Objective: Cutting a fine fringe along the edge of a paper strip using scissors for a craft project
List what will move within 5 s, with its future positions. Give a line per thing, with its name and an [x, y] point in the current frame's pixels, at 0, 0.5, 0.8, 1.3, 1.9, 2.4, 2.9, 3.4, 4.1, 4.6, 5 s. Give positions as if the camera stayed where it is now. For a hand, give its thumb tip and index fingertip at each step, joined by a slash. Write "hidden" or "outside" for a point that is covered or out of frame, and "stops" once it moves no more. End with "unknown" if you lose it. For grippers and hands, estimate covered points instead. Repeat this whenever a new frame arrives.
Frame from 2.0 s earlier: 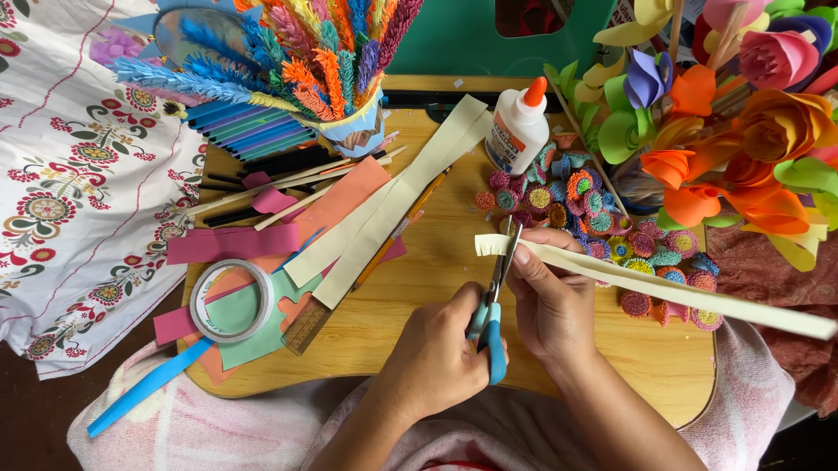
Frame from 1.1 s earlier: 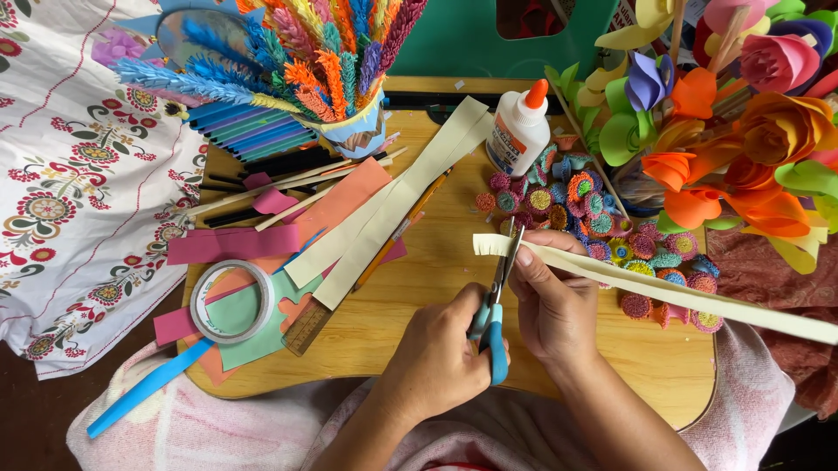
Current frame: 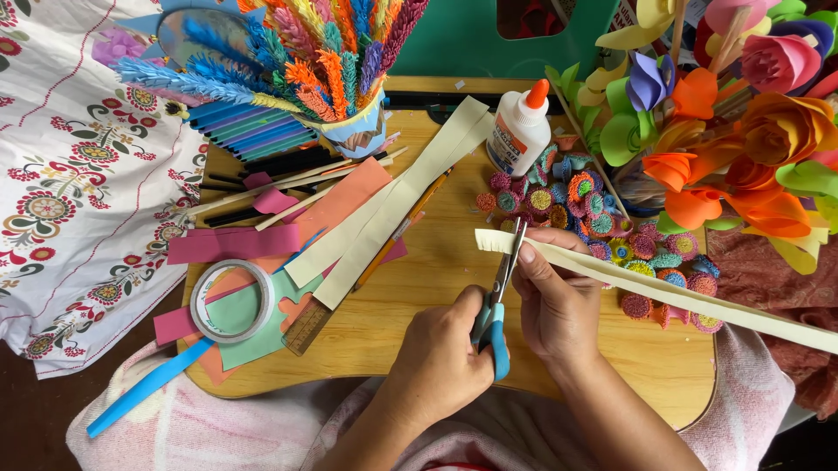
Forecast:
blue-handled scissors: [496, 300] [497, 296] [492, 299] [490, 298] [484, 298] [492, 303] [497, 297] [492, 293] [496, 301] [494, 316] [493, 321]
long cream folded paper strip: [651, 288] [649, 284] [646, 273] [649, 266] [660, 260] [663, 268] [675, 268] [682, 275] [678, 279] [670, 288] [664, 294]
left hand: [490, 335]/[481, 327] [483, 337]/[479, 325] [489, 338]/[475, 331] [494, 345]/[483, 321] [488, 349]/[476, 320] [489, 361]/[483, 319] [504, 350]/[488, 315] [500, 344]/[486, 310] [483, 357]/[483, 324] [483, 370]/[480, 340] [488, 374]/[477, 348]
right hand: [526, 250]/[531, 240] [524, 249]/[532, 239] [520, 250]/[529, 239] [518, 249]/[528, 235] [513, 245]/[521, 229] [525, 252]/[537, 238] [530, 242]/[541, 227] [529, 243]/[544, 226] [532, 249]/[544, 235] [526, 263]/[535, 249] [519, 270]/[529, 258]

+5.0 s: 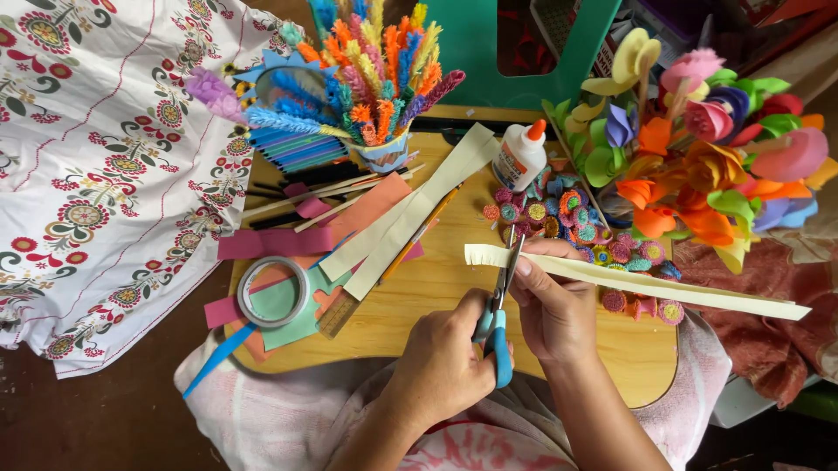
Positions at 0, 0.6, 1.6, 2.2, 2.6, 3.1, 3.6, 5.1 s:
blue-handled scissors: [499, 306] [485, 294] [481, 292] [480, 269] [482, 252] [481, 251] [484, 247] [481, 256]
long cream folded paper strip: [631, 281] [615, 271] [614, 270] [613, 243] [614, 227] stops
left hand: [495, 349]/[486, 328] [491, 337]/[475, 314] [485, 334]/[471, 312] [481, 311]/[471, 285] [489, 289]/[475, 266] [488, 289]/[474, 266] [489, 287]/[475, 263] [486, 292]/[467, 281]
right hand: [520, 265]/[527, 256] [505, 255]/[512, 244] [504, 253]/[512, 242] [506, 229]/[513, 218] [505, 209]/[514, 200] [505, 208]/[515, 200] [507, 205]/[516, 196] [505, 210]/[515, 203]

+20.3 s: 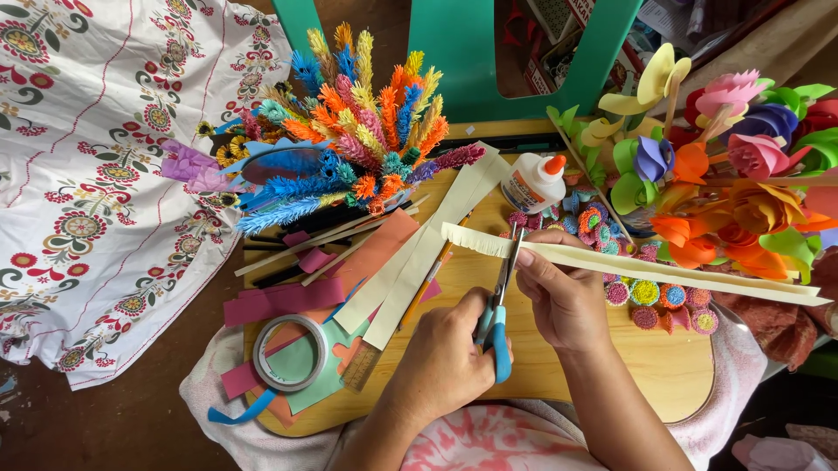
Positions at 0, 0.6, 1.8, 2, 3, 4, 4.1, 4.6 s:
long cream folded paper strip: [631, 267] [633, 268] [625, 270] [618, 269] stops

